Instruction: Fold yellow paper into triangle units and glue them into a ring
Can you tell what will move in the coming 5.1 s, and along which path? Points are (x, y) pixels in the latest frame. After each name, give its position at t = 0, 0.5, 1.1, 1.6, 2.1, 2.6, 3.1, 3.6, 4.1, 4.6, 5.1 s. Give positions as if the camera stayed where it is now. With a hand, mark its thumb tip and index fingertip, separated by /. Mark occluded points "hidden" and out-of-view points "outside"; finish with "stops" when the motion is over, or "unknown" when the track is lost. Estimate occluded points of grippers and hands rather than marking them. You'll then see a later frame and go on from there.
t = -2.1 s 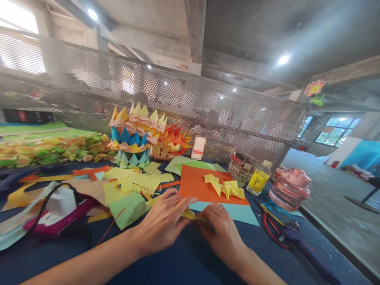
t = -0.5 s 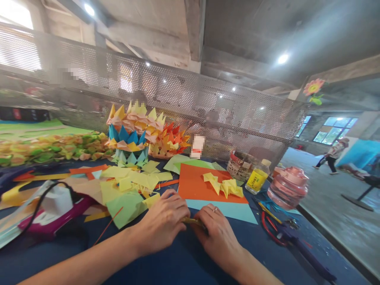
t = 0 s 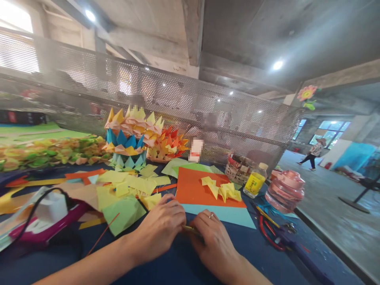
chain of yellow paper triangles: (178, 220) (178, 218) (177, 222) (177, 220) (176, 220) (175, 221) (175, 218) (174, 216) (172, 214) (169, 207) (171, 207)
blue hot glue gun: (289, 240) (289, 240) (289, 240) (289, 240) (289, 240) (289, 240) (289, 240) (295, 246) (310, 236) (226, 210) (217, 222)
folded yellow paper triangle: hidden hidden hidden hidden hidden (210, 210) (211, 220) stops
left hand: (181, 222)/(180, 231) (182, 218)/(186, 225) (181, 221)/(186, 228) (183, 220)/(186, 227) (182, 220)/(184, 230) (182, 223)/(187, 231) (180, 220)/(189, 226) (179, 217)/(188, 222) (178, 214)/(191, 218) (179, 209)/(183, 214) (182, 210)/(180, 217)
right hand: (192, 230)/(191, 234) (192, 227)/(191, 232) (212, 202)/(206, 203) (218, 193)/(217, 190) (219, 190)/(219, 192) (219, 206)/(218, 210) (296, 239)/(298, 225) (296, 251)/(295, 236) (302, 238)/(301, 237) (216, 215)/(216, 214) (208, 228)/(216, 233)

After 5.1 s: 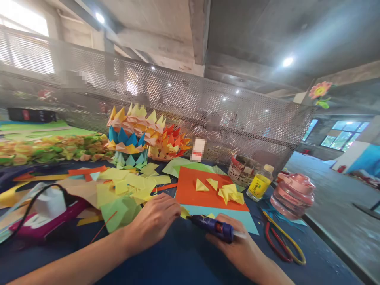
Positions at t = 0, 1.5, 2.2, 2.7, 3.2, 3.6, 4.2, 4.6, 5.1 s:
blue hot glue gun: (215, 227) (218, 229) (225, 225) (280, 236) (308, 259) (302, 260) stops
folded yellow paper triangle: (211, 216) (211, 216) (211, 216) (211, 216) (211, 216) (211, 216) (206, 225) (203, 219) (198, 223)
right hand: (207, 232)/(216, 237) (211, 229)/(222, 240) (219, 225)/(225, 229) (269, 237)/(274, 226) (308, 268)/(310, 249) (231, 228)/(229, 218) (208, 225)/(211, 224) (212, 223)/(210, 225) (203, 221)/(208, 234)

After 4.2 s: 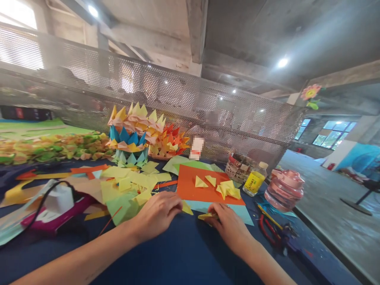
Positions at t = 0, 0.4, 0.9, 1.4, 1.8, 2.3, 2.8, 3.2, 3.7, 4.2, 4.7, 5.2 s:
chain of yellow paper triangles: (170, 203) (170, 205) (171, 207) (173, 211) (172, 211) (172, 210) (174, 210) (177, 211) (182, 216) (177, 218) (179, 219) (177, 210)
folded yellow paper triangle: (206, 216) (204, 212) (200, 215) (197, 219) (194, 219) (194, 220) (194, 220) (198, 220) hidden hidden hidden hidden
left hand: (178, 204)/(178, 212) (178, 207)/(178, 213) (180, 210)/(179, 215) (182, 215)/(180, 219) (182, 215)/(181, 219) (180, 213)/(180, 218) (181, 215)/(180, 220) (181, 216)/(180, 222) (187, 226)/(195, 207) (190, 221)/(186, 231) (187, 220)/(182, 232) (187, 213)/(183, 223)
right hand: (208, 217)/(210, 216) (211, 215)/(209, 218) (203, 213)/(208, 225) (199, 217)/(206, 231) (198, 218)/(203, 231) (197, 219)/(201, 233) (196, 222)/(197, 231) (197, 227)/(196, 226) (198, 225)/(198, 233) (194, 228)/(195, 235) (190, 231)/(192, 237) (192, 227)/(194, 225)

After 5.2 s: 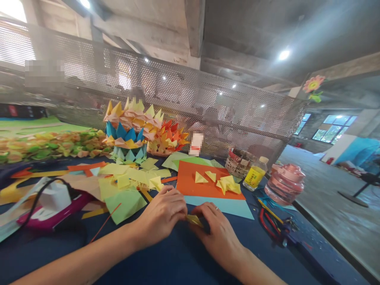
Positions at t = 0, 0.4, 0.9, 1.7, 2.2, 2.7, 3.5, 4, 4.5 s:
chain of yellow paper triangles: (177, 206) (177, 208) (175, 201) (172, 201) (169, 200) (170, 199) (163, 188) (164, 189) (167, 190)
blue hot glue gun: (290, 235) (290, 235) (290, 235) (290, 235) (290, 235) (264, 224) (211, 200) (211, 211) (210, 212)
left hand: (187, 209)/(183, 219) (188, 214)/(186, 220) (183, 205)/(187, 207) (181, 204)/(183, 210) (183, 206)/(188, 215) (182, 204)/(186, 213) (174, 194)/(177, 202) (177, 195)/(179, 202) (178, 198)/(182, 205)
right hand: (193, 222)/(194, 221) (195, 220)/(197, 227) (195, 219)/(196, 217) (227, 189)/(222, 184) (296, 238)/(292, 225) unknown

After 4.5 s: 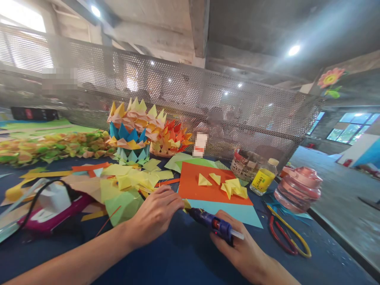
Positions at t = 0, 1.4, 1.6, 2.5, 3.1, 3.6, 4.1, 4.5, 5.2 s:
blue hot glue gun: (213, 223) (218, 223) (246, 231) (336, 254) (332, 259) (328, 265) stops
folded yellow paper triangle: (204, 180) (204, 180) (204, 180) (204, 180) (204, 180) (203, 180) (195, 190) (194, 190) (190, 207)
left hand: (179, 202)/(183, 210) (174, 197)/(182, 204) (174, 196)/(181, 203) (178, 202)/(182, 211) (178, 206)/(185, 216) (178, 203)/(182, 214) stops

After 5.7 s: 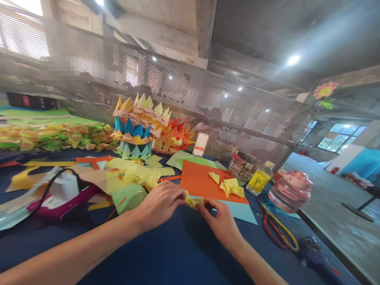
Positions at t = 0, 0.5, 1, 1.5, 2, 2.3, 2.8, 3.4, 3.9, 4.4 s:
chain of yellow paper triangles: (168, 188) (169, 188) (170, 189) (170, 191) (172, 196) (172, 198) (173, 203) (174, 199) (174, 198) (171, 192)
folded yellow paper triangle: (195, 203) (194, 203) (192, 205) (194, 205) (197, 210) (196, 212) (194, 218) (195, 215) (195, 211) (192, 205)
left hand: (184, 198)/(182, 202) (183, 198)/(183, 202) (182, 198)/(182, 202) (183, 199)/(181, 205) (186, 205)/(187, 208) (190, 210)/(197, 205) (187, 209)/(186, 220) (188, 205)/(186, 215) (187, 204)/(191, 208) (183, 198)/(189, 200)
right hand: (198, 203)/(201, 213) (199, 203)/(199, 211) (199, 206)/(197, 212) (198, 207)/(199, 214) (194, 213)/(193, 211) (194, 214)/(194, 217) (191, 217)/(194, 224) (194, 216)/(194, 219) (193, 214)/(194, 217) (195, 219)/(196, 197)

